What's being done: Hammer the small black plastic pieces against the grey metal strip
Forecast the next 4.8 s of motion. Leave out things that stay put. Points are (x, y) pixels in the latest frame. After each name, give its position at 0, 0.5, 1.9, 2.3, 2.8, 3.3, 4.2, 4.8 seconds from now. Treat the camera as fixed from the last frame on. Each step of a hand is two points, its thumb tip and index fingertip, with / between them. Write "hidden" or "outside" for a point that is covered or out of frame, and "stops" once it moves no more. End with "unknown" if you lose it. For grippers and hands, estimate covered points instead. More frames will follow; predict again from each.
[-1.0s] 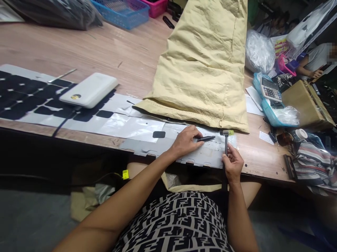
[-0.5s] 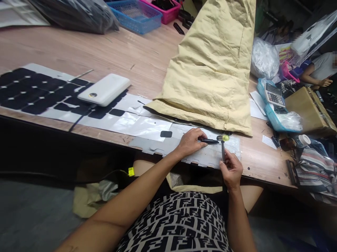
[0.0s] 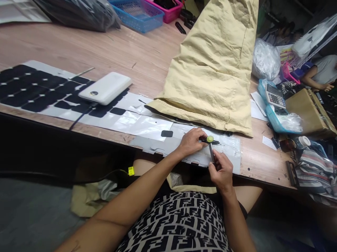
small hammer with yellow tip: (213, 157) (218, 157) (231, 154) (232, 154) (231, 154) (231, 153) (230, 154) (217, 156)
small black plastic piece: (207, 141) (208, 141) (208, 136) (207, 139) (207, 175) hidden hidden hidden
small black plastic piece: hidden hidden hidden hidden hidden (176, 123) (208, 142) (208, 141)
left hand: (206, 143)/(206, 141) (206, 143)/(207, 141) (202, 127)/(198, 143) (203, 127)/(199, 144) (205, 176)/(204, 170) (182, 123)/(178, 123) (205, 144)/(205, 141) (207, 144)/(206, 141)
right hand: (213, 162)/(212, 149) (218, 163)/(218, 149) (230, 153)/(233, 143) (230, 153)/(233, 143) (229, 153)/(233, 143) (229, 153)/(232, 143) (228, 153)/(232, 143) (217, 162)/(214, 148)

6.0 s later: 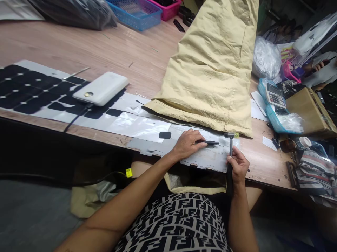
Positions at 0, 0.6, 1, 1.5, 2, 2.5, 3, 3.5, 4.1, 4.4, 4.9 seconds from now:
small hammer with yellow tip: (231, 155) (229, 156) (229, 156) (229, 156) (227, 156) (228, 156) (225, 156) (214, 158) (227, 155) (233, 155) (230, 155)
small black plastic piece: hidden hidden hidden hidden (192, 142) (205, 143) (205, 142) (203, 141) (205, 142) (208, 141) (210, 169)
left hand: (206, 143)/(204, 143) (208, 177)/(209, 170) (177, 121)/(175, 118) (178, 119)/(174, 118) (188, 145)/(189, 143) (206, 146)/(205, 141) (205, 144)/(207, 142) (205, 143)/(208, 141) (206, 143)/(207, 141) (205, 138)/(203, 143) (207, 167)/(206, 167)
right hand: (229, 156)/(232, 145) (227, 157)/(230, 146) (226, 157)/(229, 146) (226, 157)/(229, 146) (225, 157)/(228, 146) (226, 157)/(228, 146) (224, 160)/(224, 148) (215, 164)/(212, 151) (225, 158)/(227, 146) (231, 154)/(234, 145) (229, 155)/(231, 145)

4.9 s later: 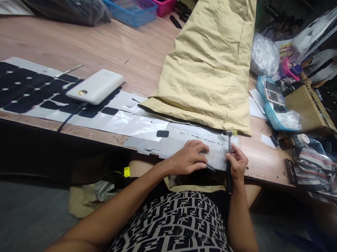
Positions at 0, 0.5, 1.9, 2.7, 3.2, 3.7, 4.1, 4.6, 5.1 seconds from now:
small hammer with yellow tip: (229, 153) (229, 153) (228, 154) (214, 155) (222, 155) (230, 154) stops
small black plastic piece: hidden hidden (207, 141) (205, 138) (208, 139) (209, 137) (213, 155) hidden hidden
left hand: (206, 165)/(205, 166) (190, 136)/(190, 135) (204, 143)/(206, 139) (206, 141)/(208, 139) (206, 141)/(207, 139) (205, 133)/(198, 142) (209, 151)/(204, 155) (207, 160)/(208, 155) (185, 119)/(183, 118)
right hand: (227, 153)/(230, 143) (227, 153)/(229, 143) (226, 154)/(228, 143) (215, 162)/(212, 148) (221, 160)/(220, 147) (229, 153)/(232, 144) (228, 153)/(231, 143) stops

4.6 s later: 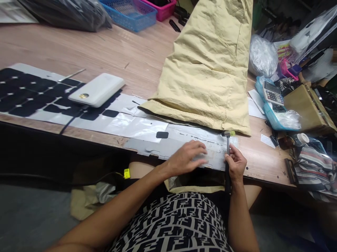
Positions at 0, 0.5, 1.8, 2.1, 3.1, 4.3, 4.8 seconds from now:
small hammer with yellow tip: (228, 154) (227, 153) (227, 156) (220, 158) (224, 155) (232, 154) (232, 154)
left hand: (206, 160)/(207, 156) (184, 119)/(182, 119) (205, 148)/(205, 144) (206, 147)/(206, 143) (206, 146)/(205, 144) (203, 149)/(201, 147) (183, 114)/(185, 101)
right hand: (226, 154)/(229, 144) (226, 154)/(228, 144) (225, 159)/(227, 147) (221, 164)/(220, 151) (224, 160)/(224, 148) (231, 153)/(233, 144) (230, 153)/(233, 144)

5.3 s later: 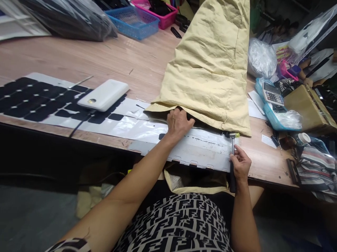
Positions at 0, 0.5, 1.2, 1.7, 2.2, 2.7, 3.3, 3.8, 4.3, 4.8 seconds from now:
small hammer with yellow tip: (233, 155) (233, 154) (226, 155) (214, 155) (220, 154) (234, 152) stops
small black plastic piece: hidden (195, 129) (208, 140) (205, 140) (208, 139) (208, 139) hidden hidden hidden hidden
left hand: (190, 118)/(188, 118) (192, 132)/(194, 128) (207, 142)/(207, 140) (206, 141)/(208, 139) (207, 141)/(208, 139) (206, 139)/(206, 138) (202, 179)/(205, 175) (215, 137)/(215, 133) (224, 130)/(217, 127) (204, 140)/(204, 140)
right hand: (231, 153)/(234, 144) (231, 153)/(234, 144) (224, 158)/(225, 145) (216, 161)/(212, 147) (221, 159)/(219, 146) (233, 151)/(235, 140) stops

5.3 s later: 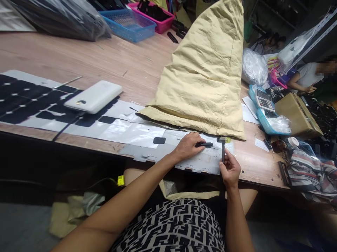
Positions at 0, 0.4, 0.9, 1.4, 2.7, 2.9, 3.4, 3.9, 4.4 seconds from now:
small hammer with yellow tip: (223, 159) (214, 159) (216, 157) (224, 158) (222, 158) (222, 157) (217, 159) (208, 161) (215, 157)
small black plastic piece: hidden hidden hidden hidden (178, 130) (194, 144) (202, 145) (198, 144) (202, 144)
left hand: (204, 146)/(206, 144) (204, 145)/(206, 145) (204, 144)/(205, 146) (204, 145)/(206, 144) (180, 131)/(178, 132) (192, 146)/(192, 144) (199, 147)/(199, 145) stops
right hand: (221, 162)/(223, 148) (215, 164)/(213, 149) (217, 162)/(215, 148) (222, 156)/(225, 146) (220, 158)/(223, 147) (220, 158)/(222, 147) (216, 163)/(216, 150) (210, 166)/(206, 152) (216, 162)/(214, 149)

